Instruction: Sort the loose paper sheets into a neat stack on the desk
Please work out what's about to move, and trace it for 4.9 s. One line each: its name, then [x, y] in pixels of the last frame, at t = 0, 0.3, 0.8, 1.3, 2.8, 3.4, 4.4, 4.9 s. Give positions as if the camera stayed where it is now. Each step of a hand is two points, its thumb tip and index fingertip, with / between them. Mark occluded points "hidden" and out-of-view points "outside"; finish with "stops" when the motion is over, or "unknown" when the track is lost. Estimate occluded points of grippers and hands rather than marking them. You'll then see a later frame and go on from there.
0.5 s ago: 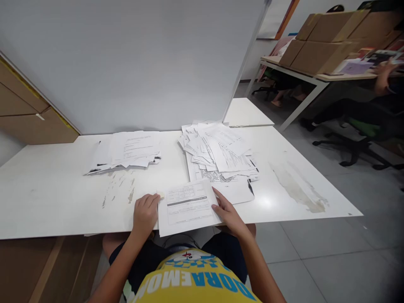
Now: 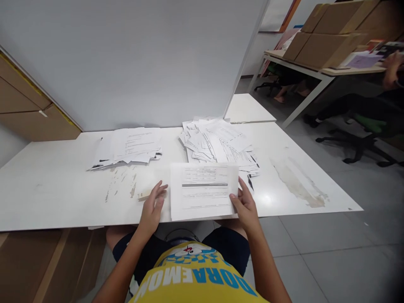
white printed sheets with a dark bar: [204, 191] [170, 174] [131, 142] stops
white sheets with a printed table: [218, 146] [218, 146] [218, 146] [218, 146] [219, 143] [217, 138] [195, 177] [197, 184]
left hand: [161, 196]/[162, 182] [151, 176]/[148, 173] [111, 158]/[99, 155] [131, 162]/[126, 154] [120, 161]/[122, 158] [147, 166]/[147, 163] [192, 195]/[188, 184] [189, 196]/[186, 183]
right hand: [231, 193]/[237, 177] [218, 191]/[221, 172] [229, 190]/[231, 179] [225, 169]/[224, 158] [226, 144]/[229, 136] [224, 157]/[218, 149] [214, 213]/[206, 192] [224, 198]/[220, 188]

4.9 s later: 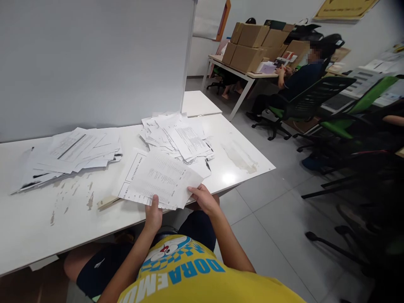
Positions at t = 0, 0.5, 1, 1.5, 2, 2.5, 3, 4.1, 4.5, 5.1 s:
white sheets with a printed table: [160, 179] [156, 186] [166, 190] [165, 200] [165, 193] [158, 196] [157, 197] [85, 141] [79, 156] [81, 155]
left hand: [155, 194]/[153, 182] [165, 203]/[160, 190] [158, 204]/[157, 192] [147, 206]/[142, 196] [123, 213]/[124, 198] [128, 214]/[127, 198] [124, 211]/[129, 197] [67, 133]/[54, 143] [76, 171]/[56, 162] [72, 173]/[63, 169]
right hand: [188, 186]/[184, 179] [186, 185]/[183, 175] [186, 195]/[184, 184] [191, 192]/[187, 189] [186, 190]/[184, 191] [177, 189]/[178, 190] [177, 189]/[176, 190] [177, 154]/[182, 143] [188, 146]/[185, 145] [177, 149]/[181, 141]

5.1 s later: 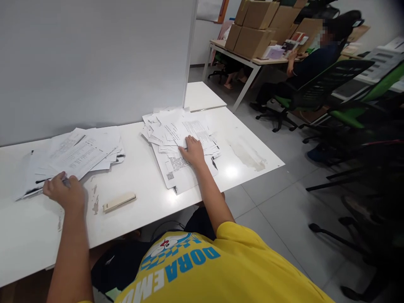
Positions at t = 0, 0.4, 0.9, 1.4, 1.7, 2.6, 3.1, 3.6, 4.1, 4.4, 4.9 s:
white sheets with a printed table: [82, 157] [87, 149] [83, 150] [76, 150] stops
white sheets with dense text: [198, 135] [197, 134] [196, 134] [195, 134] [195, 133] [184, 166] [191, 173] [192, 183] [173, 190] [169, 193] [169, 196]
left hand: [74, 177]/[64, 172] [92, 169]/[83, 162] [74, 170]/[71, 162] [70, 170]/[62, 165] [68, 170]/[62, 166] [147, 203]/[143, 183] [168, 176]/[159, 166] [163, 190]/[162, 188] [149, 202]/[149, 196] [127, 210]/[122, 194] [131, 213]/[126, 194]
right hand: [180, 147]/[185, 139] [181, 147]/[183, 141] [181, 147]/[181, 142] [179, 148]/[181, 142] [181, 147]/[181, 141] [207, 186]/[199, 187] [208, 182]/[218, 171] [211, 183]/[221, 169] [198, 184]/[196, 181] [191, 189]/[189, 184] [190, 192]/[190, 188]

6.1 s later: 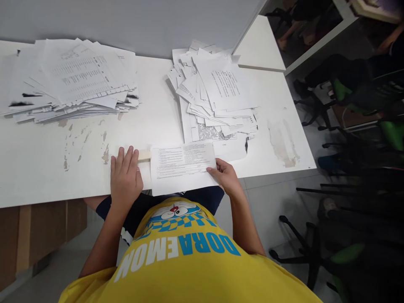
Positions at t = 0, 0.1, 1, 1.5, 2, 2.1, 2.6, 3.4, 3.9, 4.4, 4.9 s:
white sheets with dense text: [184, 167] [184, 167] [183, 168] [147, 88] [67, 63] [75, 68] stops
white sheets with bold text lines: [225, 84] [225, 84] [225, 84] [225, 84] [225, 84] [225, 84] [233, 88] [251, 92] [247, 91] stops
left hand: [137, 170]/[137, 149] [137, 170]/[137, 150] [136, 170]/[140, 150] [135, 172]/[135, 153] [130, 167]/[128, 151] stops
right hand: [207, 167]/[205, 163] [207, 168]/[205, 163] [205, 167]/[203, 161] [185, 108]/[183, 99] [116, 85]/[117, 57] [148, 92]/[151, 64] [238, 116]/[232, 115] [235, 115]/[243, 106] [240, 115]/[238, 110] [236, 118]/[236, 113] [241, 116]/[239, 113]

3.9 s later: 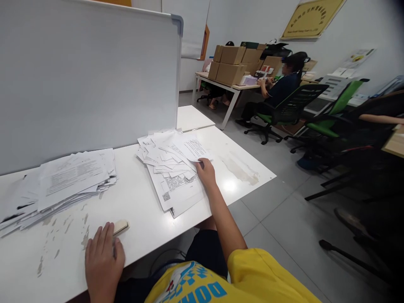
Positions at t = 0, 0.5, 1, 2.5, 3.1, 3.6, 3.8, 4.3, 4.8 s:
white sheets with bold text lines: [194, 149] [195, 150] [195, 150] [185, 184] [188, 196] [169, 211] [165, 223] [159, 226] [158, 226]
left hand: [118, 241]/[112, 222] [119, 241]/[113, 222] [119, 241]/[113, 223] [158, 200]/[146, 189] [157, 205]/[154, 199] [141, 228]/[133, 220] [138, 242]/[135, 235] [123, 245]/[122, 232] [119, 247]/[129, 229]
right hand: [198, 164]/[197, 160] [198, 167]/[196, 163] [199, 164]/[198, 162] [206, 194]/[209, 183] [209, 195]/[225, 177] [193, 204]/[191, 192] [189, 210]/[186, 198] [183, 214]/[180, 203] [182, 214]/[180, 203]

